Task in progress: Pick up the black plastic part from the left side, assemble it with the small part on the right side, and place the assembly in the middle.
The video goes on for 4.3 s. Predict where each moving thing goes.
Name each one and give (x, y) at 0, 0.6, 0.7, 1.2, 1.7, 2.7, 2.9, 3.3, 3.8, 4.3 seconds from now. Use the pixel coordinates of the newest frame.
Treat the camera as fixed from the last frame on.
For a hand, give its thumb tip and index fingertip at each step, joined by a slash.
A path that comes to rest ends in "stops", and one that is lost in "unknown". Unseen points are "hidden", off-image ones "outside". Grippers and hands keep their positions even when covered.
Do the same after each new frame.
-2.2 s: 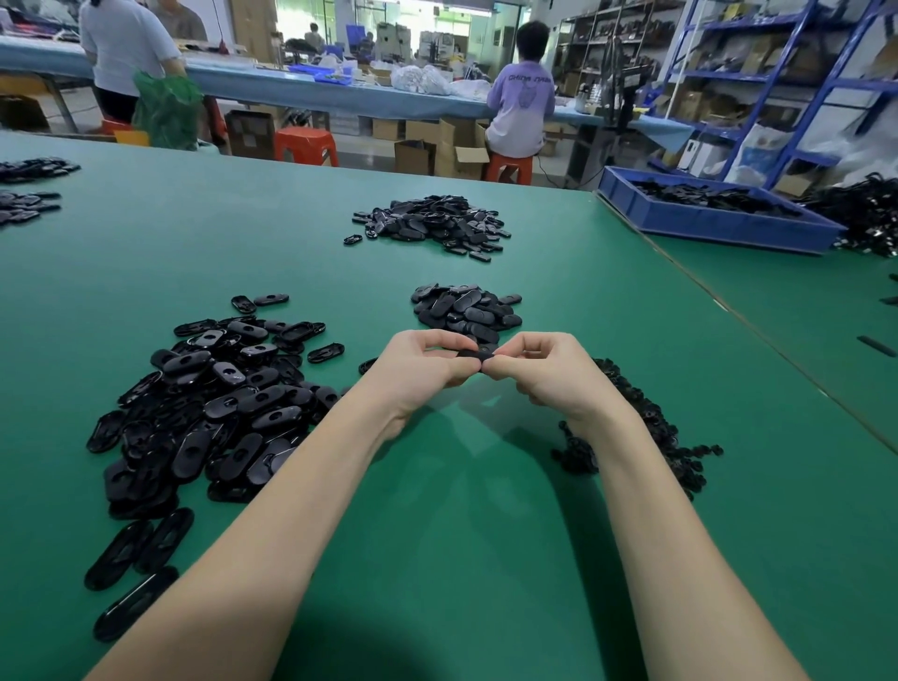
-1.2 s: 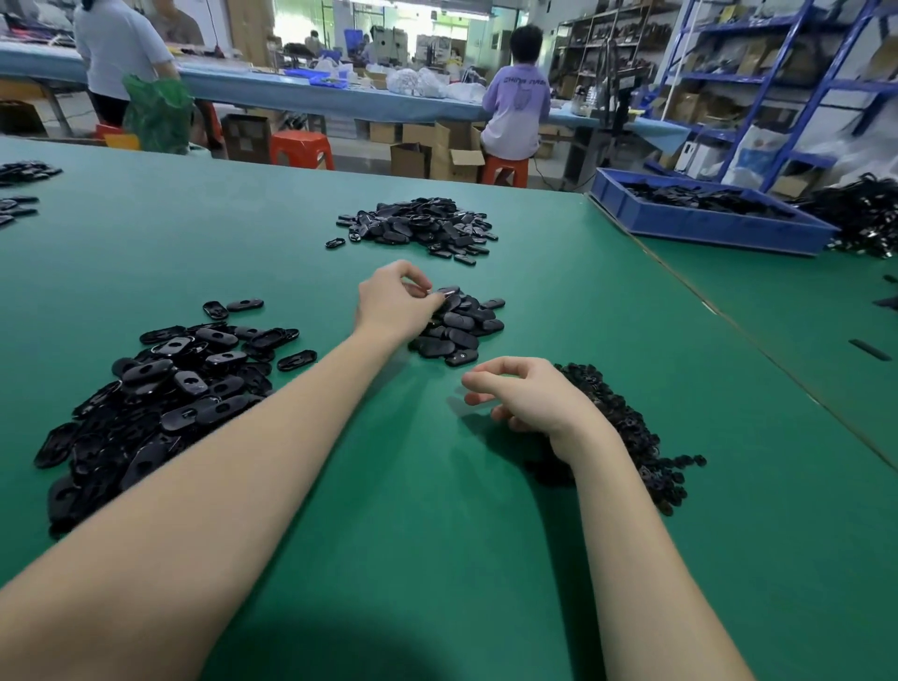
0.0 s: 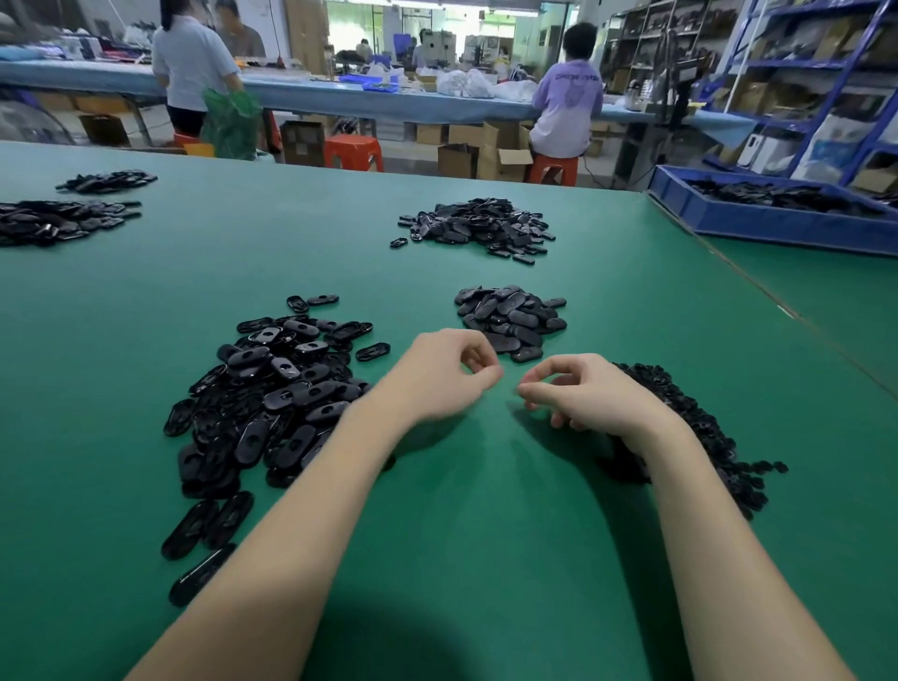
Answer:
black oval plastic shell: hidden (391, 399) (393, 398) (415, 380) (544, 381) (528, 364) (523, 352) (517, 351) stops
small black plastic insert: hidden hidden hidden hidden hidden (546, 352) (528, 344) (520, 347) stops
left hand: (498, 371)/(497, 375) (375, 396)/(384, 384) (377, 398)/(382, 386) (407, 379)/(405, 369) (530, 383)/(538, 372) (522, 368)/(527, 355) (517, 362)/(519, 347) (522, 368)/(510, 355) (521, 373)/(506, 365) (516, 362)/(522, 352)
right hand: (518, 387)/(521, 388) (475, 400)/(478, 404) (476, 399)/(477, 405) (482, 397)/(485, 401) (589, 389)/(592, 400) (548, 359)/(546, 354) (533, 351)/(532, 352) (529, 349)/(530, 347) (523, 351)/(525, 349) (518, 354)/(527, 356)

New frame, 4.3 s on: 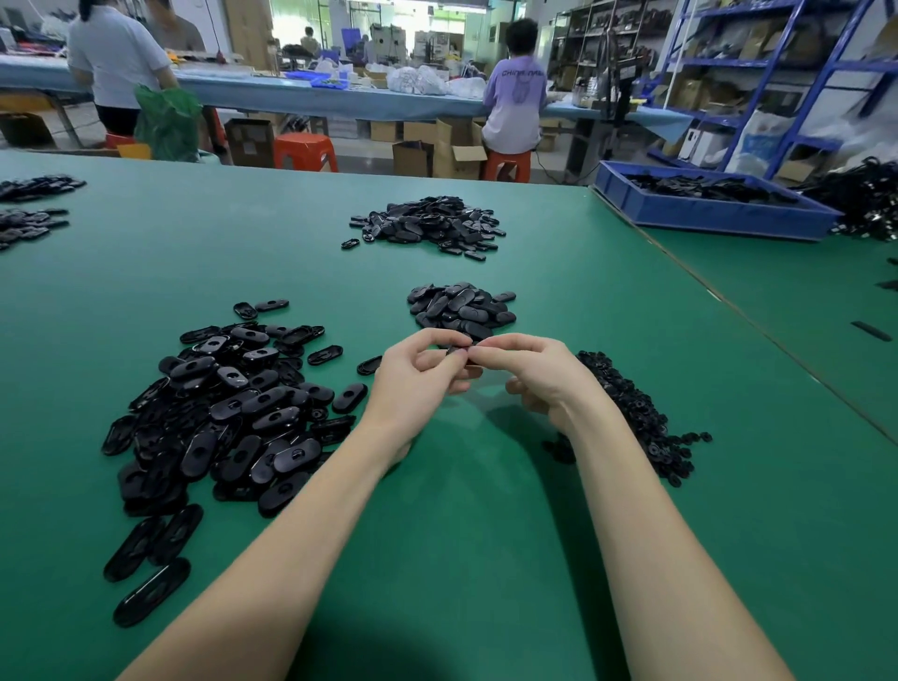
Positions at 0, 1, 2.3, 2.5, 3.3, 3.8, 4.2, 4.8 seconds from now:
black oval plastic shell: (349, 397) (349, 397) (349, 397) (349, 397) (352, 397) (394, 366) (483, 361) (472, 356)
left hand: (464, 357)/(469, 346) (451, 371)/(451, 360) (419, 286)/(414, 302) (373, 324)/(368, 337) (356, 397)/(344, 387) (396, 367)/(396, 355) (478, 359)/(470, 353) (464, 376)/(463, 360)
right hand: (465, 349)/(474, 350) (458, 367)/(468, 364) (460, 346)/(457, 371) (448, 358)/(450, 379) (439, 371)/(447, 383) (446, 369)/(444, 380) (537, 403)/(534, 403) (538, 446)/(540, 432)

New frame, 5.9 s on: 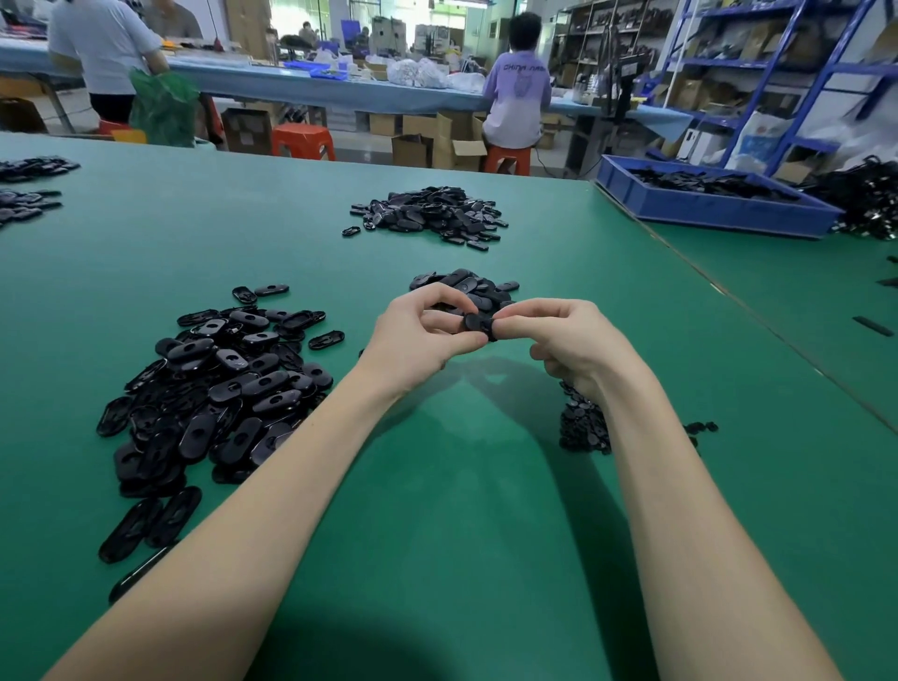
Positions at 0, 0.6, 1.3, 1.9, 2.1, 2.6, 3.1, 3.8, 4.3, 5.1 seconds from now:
black oval plastic shell: (477, 324) (483, 325) (483, 319) (474, 328) (474, 331) (479, 336) (468, 270) hidden hidden hidden
black oval plastic shell: (355, 387) (355, 387) (355, 387) (355, 387) (355, 387) (355, 387) (355, 387) (355, 387) (363, 385) (484, 356)
left hand: (485, 336)/(473, 315) (492, 339)/(480, 318) (486, 335)/(479, 314) (476, 340)/(468, 327) (478, 342)/(469, 329) (471, 345)/(475, 328) (468, 266)/(461, 267) (400, 306)/(402, 314) (374, 397)/(365, 375) (467, 370)/(476, 347)
right hand: (493, 328)/(495, 322) (495, 334)/(495, 327) (487, 326)/(494, 326) (482, 336)/(491, 341) (482, 339)/(496, 342) (487, 341)/(491, 342) (484, 329)/(486, 344) (478, 337)/(480, 349) (472, 342)/(473, 353) (579, 362)/(564, 358)

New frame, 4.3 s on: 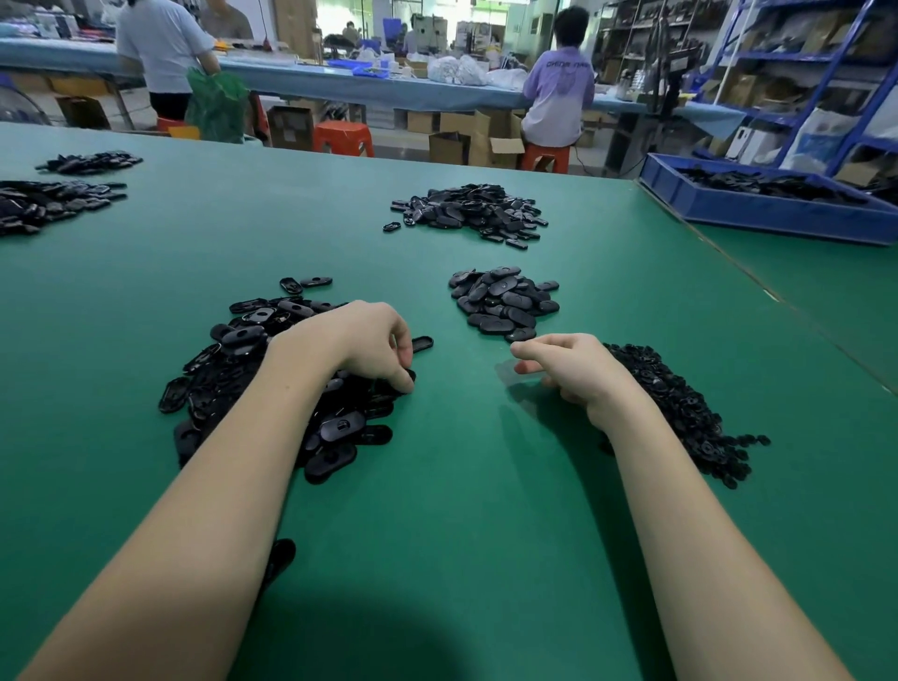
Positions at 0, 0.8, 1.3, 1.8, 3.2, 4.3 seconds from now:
black oval plastic shell: (403, 378) (526, 355) (517, 350) (515, 344) (518, 338) (509, 339)
small black plastic insert: hidden hidden hidden (540, 340) (523, 337) (513, 339)
left hand: (413, 390)/(405, 368) (507, 367)/(517, 345) (501, 369)/(513, 343) (504, 361)/(514, 333) (514, 357)/(520, 329) (504, 354)/(505, 339)
right hand: (512, 340)/(513, 351) (622, 366)/(606, 360) (609, 374)/(600, 370) (545, 335)/(537, 336) (522, 344)/(531, 337) (513, 351)/(525, 350)

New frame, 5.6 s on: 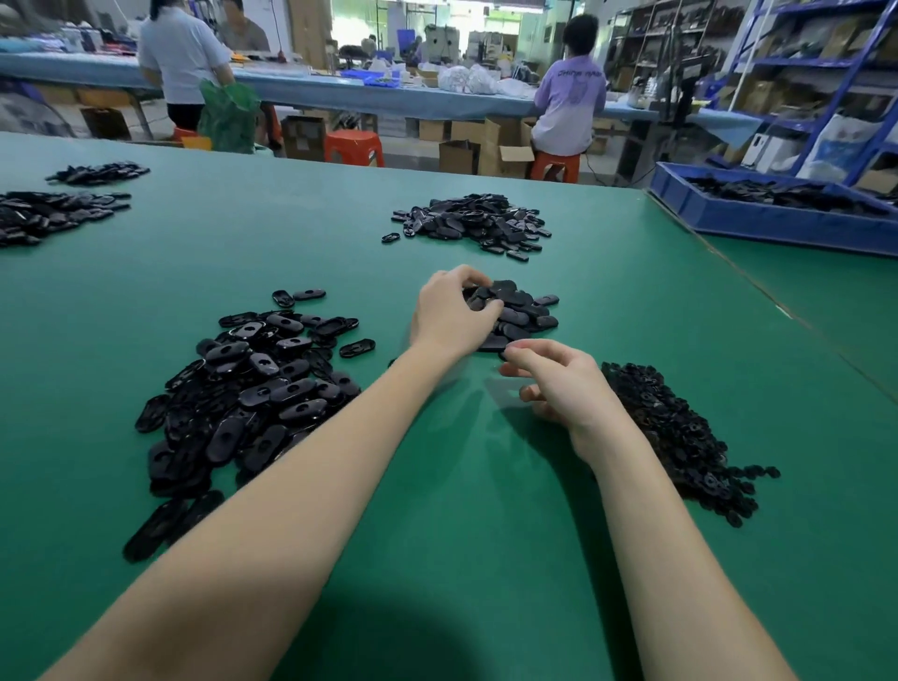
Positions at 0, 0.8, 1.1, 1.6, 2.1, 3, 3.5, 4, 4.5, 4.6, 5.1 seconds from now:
black oval plastic shell: hidden hidden hidden hidden (322, 323) (466, 345) (515, 379) (513, 364) (508, 355) stops
left hand: (498, 298)/(492, 285) (320, 311)/(305, 306) (302, 331)/(280, 321) (343, 331)/(325, 315) (334, 317)/(342, 319) (456, 331)/(467, 325) (500, 377)/(508, 364) (504, 370)/(494, 360) (512, 377)/(515, 336) (513, 370)/(514, 334) (512, 364)/(510, 327)
right hand: (508, 345)/(506, 350) (441, 384)/(441, 387) (439, 384)/(441, 388) (438, 384)/(440, 389) (440, 384)/(441, 391) (549, 372)/(543, 381) (604, 426)/(607, 409) (556, 373)/(565, 373) (518, 359)/(518, 351) (521, 359)/(516, 352) (521, 357)/(524, 348)

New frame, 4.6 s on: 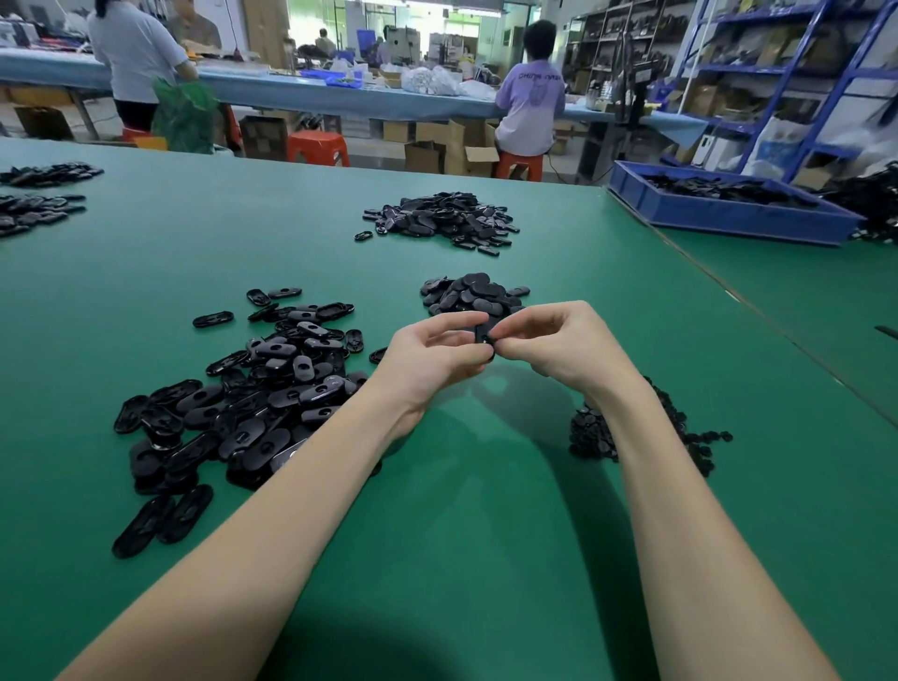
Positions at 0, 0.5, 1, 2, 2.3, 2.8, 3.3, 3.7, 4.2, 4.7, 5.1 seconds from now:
black oval plastic shell: (483, 338) (486, 335) (485, 329) (492, 333) (478, 343) (469, 336) (465, 345) (474, 316) (476, 277) hidden hidden
small black plastic insert: (490, 337) (492, 332) (490, 326) (496, 328) (480, 337) (475, 335) (469, 345) (475, 316) hidden hidden hidden
left hand: (490, 354)/(489, 321) (489, 349)/(485, 314) (485, 343)/(481, 312) (490, 347)/(487, 319) (476, 355)/(465, 334) (472, 349)/(472, 338) (465, 359)/(464, 346) (472, 327)/(464, 312) (487, 282)/(470, 275) (479, 337)/(477, 338) (359, 333)/(362, 304)
right hand: (497, 343)/(491, 337) (496, 342)/(499, 333) (495, 333)/(495, 325) (497, 336)/(513, 326) (480, 337)/(497, 332) (480, 341)/(490, 344) (470, 352)/(484, 351) (489, 321)/(494, 327) (480, 348)/(475, 356) (469, 354)/(469, 362) (456, 357)/(460, 366)

